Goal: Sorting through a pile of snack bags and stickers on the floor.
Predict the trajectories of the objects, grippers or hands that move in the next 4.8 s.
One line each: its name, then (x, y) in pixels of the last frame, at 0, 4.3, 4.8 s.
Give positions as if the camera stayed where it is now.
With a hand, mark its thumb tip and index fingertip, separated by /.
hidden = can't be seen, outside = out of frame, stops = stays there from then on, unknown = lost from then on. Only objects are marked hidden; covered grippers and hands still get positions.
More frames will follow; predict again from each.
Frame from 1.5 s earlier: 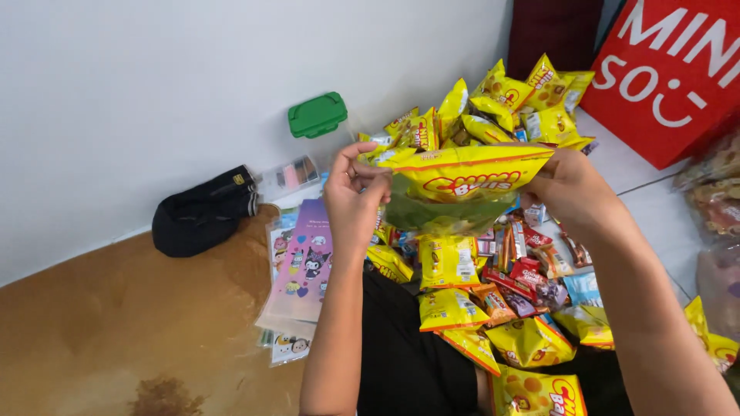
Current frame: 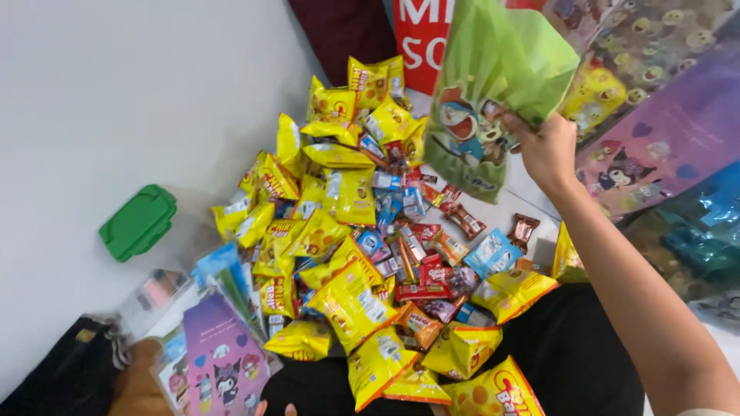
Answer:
pink and purple Kuromi gift bag: (224, 364) (331, 304) (348, 300)
right hand: (508, 120)/(508, 122) (482, 262)/(468, 252) (424, 332)/(411, 306)

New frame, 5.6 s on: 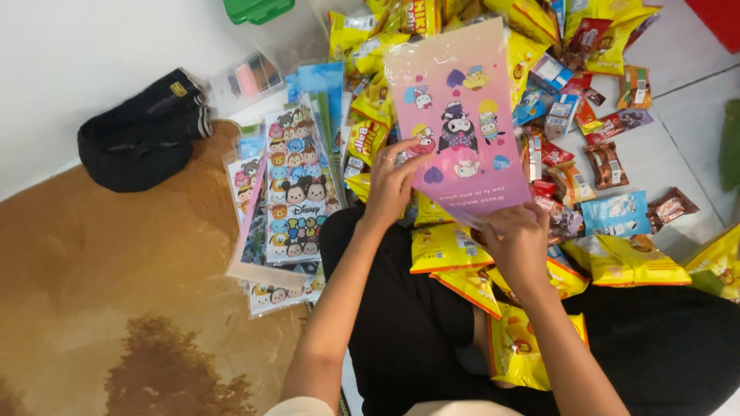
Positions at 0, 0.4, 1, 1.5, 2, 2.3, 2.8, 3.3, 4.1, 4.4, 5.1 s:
pink and purple Kuromi gift bag: (458, 125) (461, 132) (461, 155) (460, 164) (469, 164) (472, 162) (476, 151) (473, 169) (478, 156) (475, 156) (468, 167)
small blue milk carton: (558, 254) (558, 254) hidden hidden hidden hidden hidden (551, 250) (428, 219) (432, 217) (434, 221)
left hand: (419, 168)/(433, 158) (423, 229)/(440, 209) (410, 223)/(415, 204) (420, 235)/(424, 224) (392, 236)/(411, 212) (386, 239)/(400, 207) (387, 234)/(400, 199) (413, 254)/(428, 218) (428, 235)/(421, 191) (411, 230)/(409, 189) (402, 226)/(413, 202)
right hand: (480, 227)/(483, 223) (459, 232)/(460, 221) (497, 244)/(498, 230) (477, 247)/(481, 227) (540, 211)/(548, 196) (495, 238)/(509, 203) (513, 263)/(552, 222) (545, 254)/(569, 240) (444, 225)/(428, 218) (460, 210)/(446, 210) (590, 207)/(582, 184)

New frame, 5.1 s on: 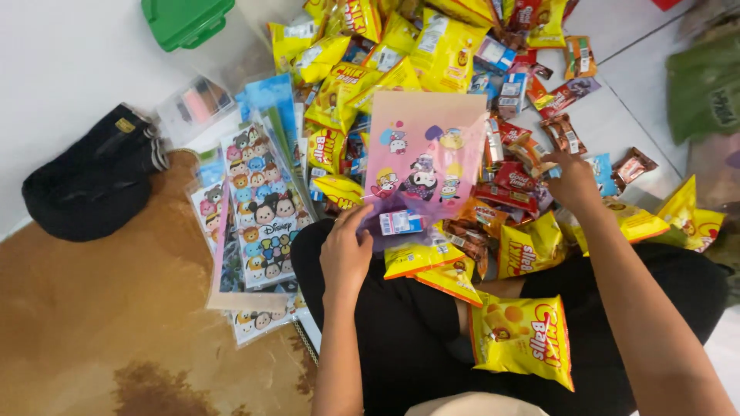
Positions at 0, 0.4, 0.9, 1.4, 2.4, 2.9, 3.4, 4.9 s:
pink and purple Kuromi gift bag: (421, 164) (423, 163) (417, 163) (414, 163) (419, 158) (409, 164) (369, 189) (370, 180)
red cookie packet: (516, 179) (510, 166) (409, 229) (398, 240) (383, 256) stops
long orange wafer packet: (493, 141) (493, 141) (493, 141) (493, 141) (496, 138) (443, 219) (374, 248) (366, 251)
small tan snack packet: (530, 156) (530, 156) (530, 156) (530, 156) (530, 156) (530, 156) (530, 156) (462, 181)
left hand: (365, 233)/(372, 207) (374, 241)/(379, 211) (378, 245)/(374, 214) (375, 245)/(372, 213) (377, 244)/(378, 211) (371, 246)/(369, 217) (362, 261)/(361, 226) (357, 257)/(357, 225)
right hand: (551, 181)/(540, 160) (513, 181)/(521, 165) (411, 232)/(421, 215) (387, 251)/(387, 229) (491, 152)/(509, 147) (457, 227)/(459, 206) (371, 251)/(366, 239) (473, 196)/(472, 178)

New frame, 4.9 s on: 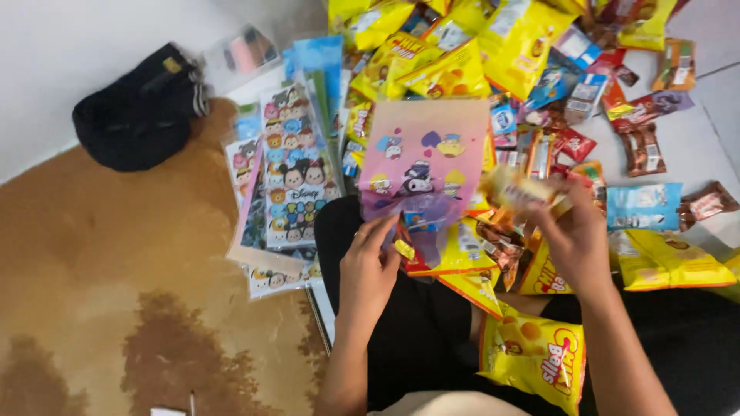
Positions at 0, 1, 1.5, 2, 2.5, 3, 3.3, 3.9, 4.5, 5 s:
pink and purple Kuromi gift bag: (421, 171) (415, 176) (419, 172) (423, 196) (442, 253) (439, 251) (441, 251) (443, 247) (500, 77) (604, 182)
red cookie packet: (413, 260) (413, 260) (413, 260) (398, 218) (405, 264) (408, 266) (409, 264) (403, 259) hidden hidden
long orange wafer packet: (404, 245) (404, 245) (404, 245) (408, 216) (421, 269) (427, 270) (429, 267) (422, 262) hidden hidden
small tan snack packet: (520, 191) (414, 230) (414, 230) (430, 200) (438, 258) (437, 260) (440, 257) (438, 250) hidden hidden
left hand: (391, 249)/(398, 215) (387, 247)/(391, 214) (386, 243)/(393, 205) (334, 237)/(353, 177) (378, 299)/(395, 252) (378, 309)/(395, 268) (381, 309)/(398, 268) (384, 280)/(404, 237) (310, 91)/outside (510, 133)/(576, 56)
right hand: (529, 209)/(533, 190) (456, 235)/(446, 223) (460, 229)/(459, 203) (521, 205)/(516, 158) (532, 285)/(521, 252) (529, 302)/(518, 269) (526, 303)/(515, 272) (526, 275)/(516, 236) outside outside

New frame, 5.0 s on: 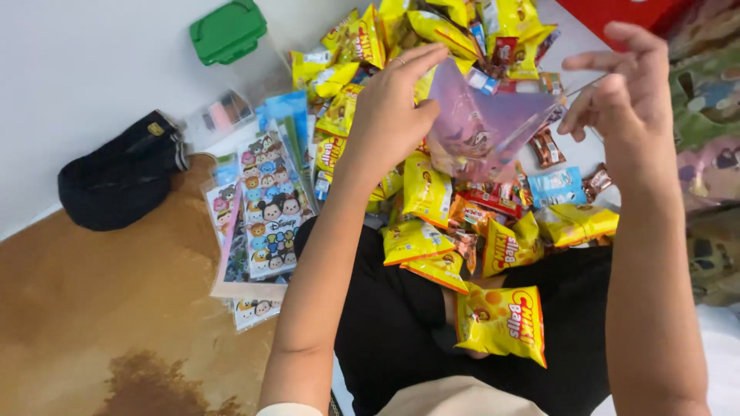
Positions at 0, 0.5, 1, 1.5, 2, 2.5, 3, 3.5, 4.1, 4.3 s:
pink and purple Kuromi gift bag: (486, 125) (477, 158) (469, 156) (473, 157) (471, 160) (485, 155) (469, 146) (578, 62) (724, 56) (673, 66)
yellow Chiki Balls snack bag: (511, 244) (511, 244) (506, 252) (657, 36) (573, 98) (516, 129) (486, 138) hidden hidden hidden
left hand: (422, 103)/(448, 52) (443, 113)/(485, 70) (427, 109)/(465, 65) (442, 111)/(479, 75) (438, 108)/(473, 70) (439, 109)/(482, 69) (450, 90)/(473, 47) (347, 161)/(334, 140) (344, 201)/(322, 191) (347, 200)/(325, 189)
right hand: (611, 69)/(605, 48) (514, 269)/(488, 222) (518, 260)/(508, 224) (655, 89)/(683, 1) (558, 130)/(613, 104) (525, 145)/(578, 90) (519, 180)/(516, 164) outside/(669, 17) outside outside

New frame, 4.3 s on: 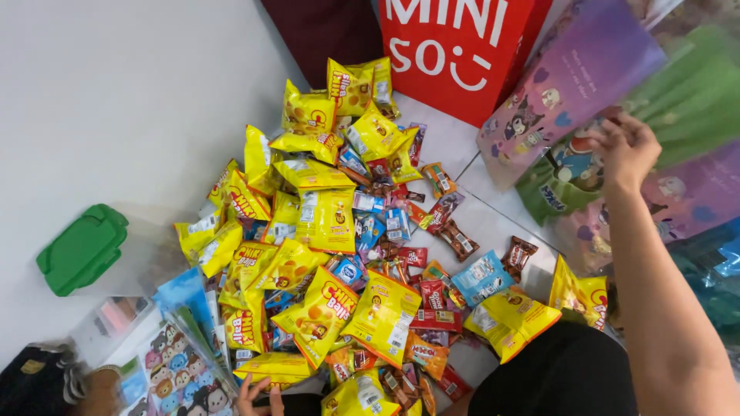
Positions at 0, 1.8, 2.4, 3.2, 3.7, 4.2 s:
Disney Tsum Tsum gift bag: (176, 376) (223, 326) (345, 358) (318, 332) (315, 340) outside
left hand: (272, 380)/(245, 374) (281, 340)/(278, 339) (299, 395)/(320, 388) (312, 405)/(304, 395) outside outside
right hand: (615, 131)/(617, 121) (495, 360)/(486, 344) outside/(409, 412) (376, 389)/(376, 370) (359, 397)/(351, 369) outside

